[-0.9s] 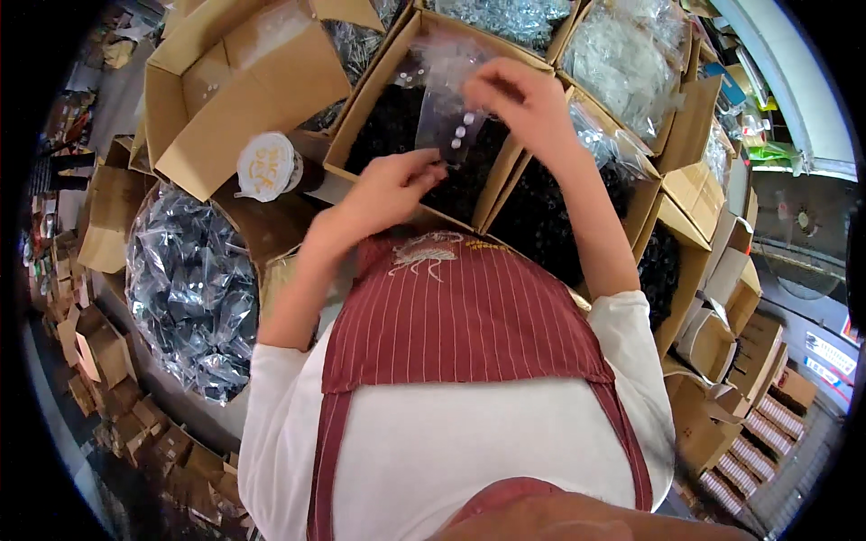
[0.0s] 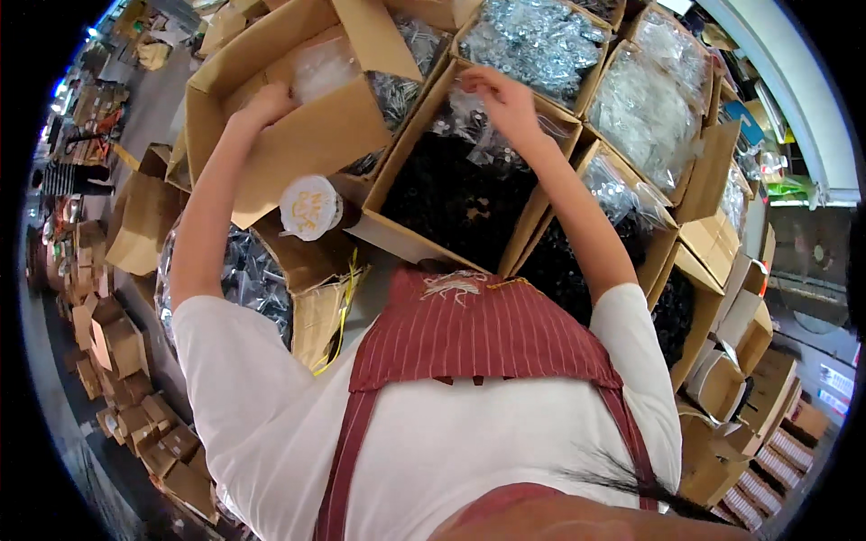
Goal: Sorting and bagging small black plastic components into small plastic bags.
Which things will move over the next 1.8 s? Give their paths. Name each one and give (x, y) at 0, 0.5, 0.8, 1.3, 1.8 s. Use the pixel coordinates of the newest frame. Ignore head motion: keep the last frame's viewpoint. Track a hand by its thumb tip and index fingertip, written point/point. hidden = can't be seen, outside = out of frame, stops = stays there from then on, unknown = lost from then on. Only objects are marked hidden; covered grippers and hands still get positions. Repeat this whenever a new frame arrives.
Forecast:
small empty clear plastic bag: hidden (285, 46) (316, 50) (457, 121) (460, 205)
left hand: (303, 107)/(290, 97) (270, 71)/(266, 68) (323, 63)/(328, 58) (412, 171)/(398, 152) (441, 206)/(437, 194)
right hand: (478, 92)/(464, 75) (507, 110)/(500, 83) (437, 121)/(428, 88) (495, 128)/(488, 112) (468, 186)/(454, 151)

